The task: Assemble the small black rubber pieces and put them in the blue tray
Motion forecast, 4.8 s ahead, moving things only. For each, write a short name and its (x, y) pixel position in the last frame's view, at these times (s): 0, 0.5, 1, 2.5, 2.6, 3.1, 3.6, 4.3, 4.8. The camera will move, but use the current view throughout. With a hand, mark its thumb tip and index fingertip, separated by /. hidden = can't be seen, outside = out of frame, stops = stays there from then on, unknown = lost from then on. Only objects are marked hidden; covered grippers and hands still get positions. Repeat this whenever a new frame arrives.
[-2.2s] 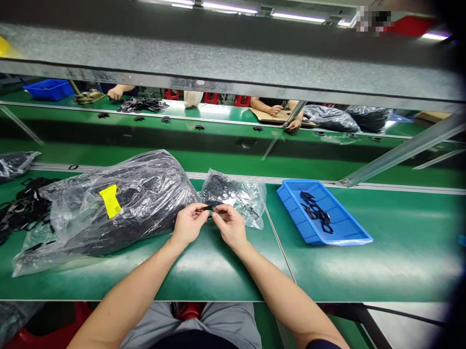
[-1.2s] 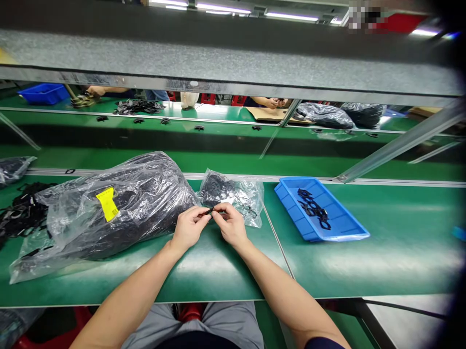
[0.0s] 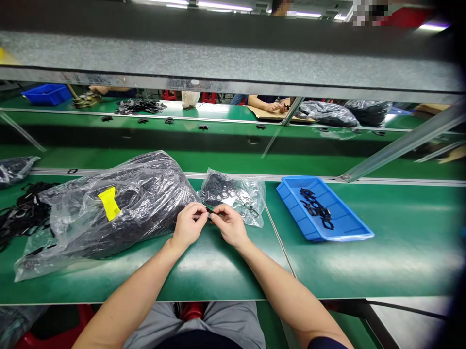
left hand: (206, 213)/(208, 214) (207, 213)/(207, 214) (209, 214)/(210, 210) (209, 215)/(212, 214) (209, 215)/(212, 215) (207, 213)/(207, 208) (206, 212)/(207, 210) (211, 215)/(209, 209) (208, 209)/(203, 202)

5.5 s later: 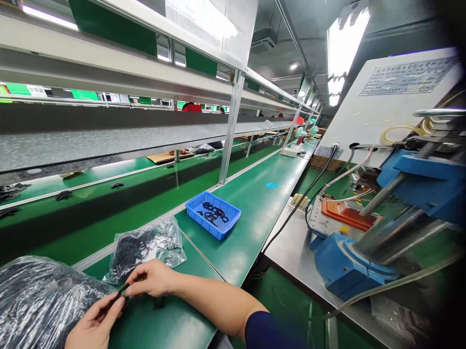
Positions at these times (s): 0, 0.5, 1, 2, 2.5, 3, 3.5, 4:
black rubber strap assembly: (122, 290) (122, 293) (124, 292) (121, 291) (134, 294) stops
right hand: (123, 298)/(125, 288) (126, 298)/(130, 287) (129, 300)/(129, 287) (124, 300)/(131, 283) (133, 305)/(142, 287) stops

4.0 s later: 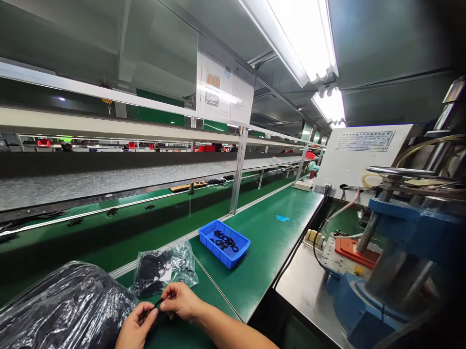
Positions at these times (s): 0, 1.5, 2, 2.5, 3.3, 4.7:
black rubber strap assembly: (158, 303) (216, 241) hidden hidden hidden hidden
small black rubber mount: (174, 315) (174, 315) (174, 315) (171, 320) (167, 328) (159, 314)
thin black rubber ring: hidden (177, 301) (177, 301) (176, 312) (179, 301) (163, 305)
right hand: (158, 310)/(163, 299) (215, 245)/(214, 246) (173, 323)/(175, 310) (172, 322)/(176, 316) (182, 297)/(178, 295) (158, 311)/(158, 304)

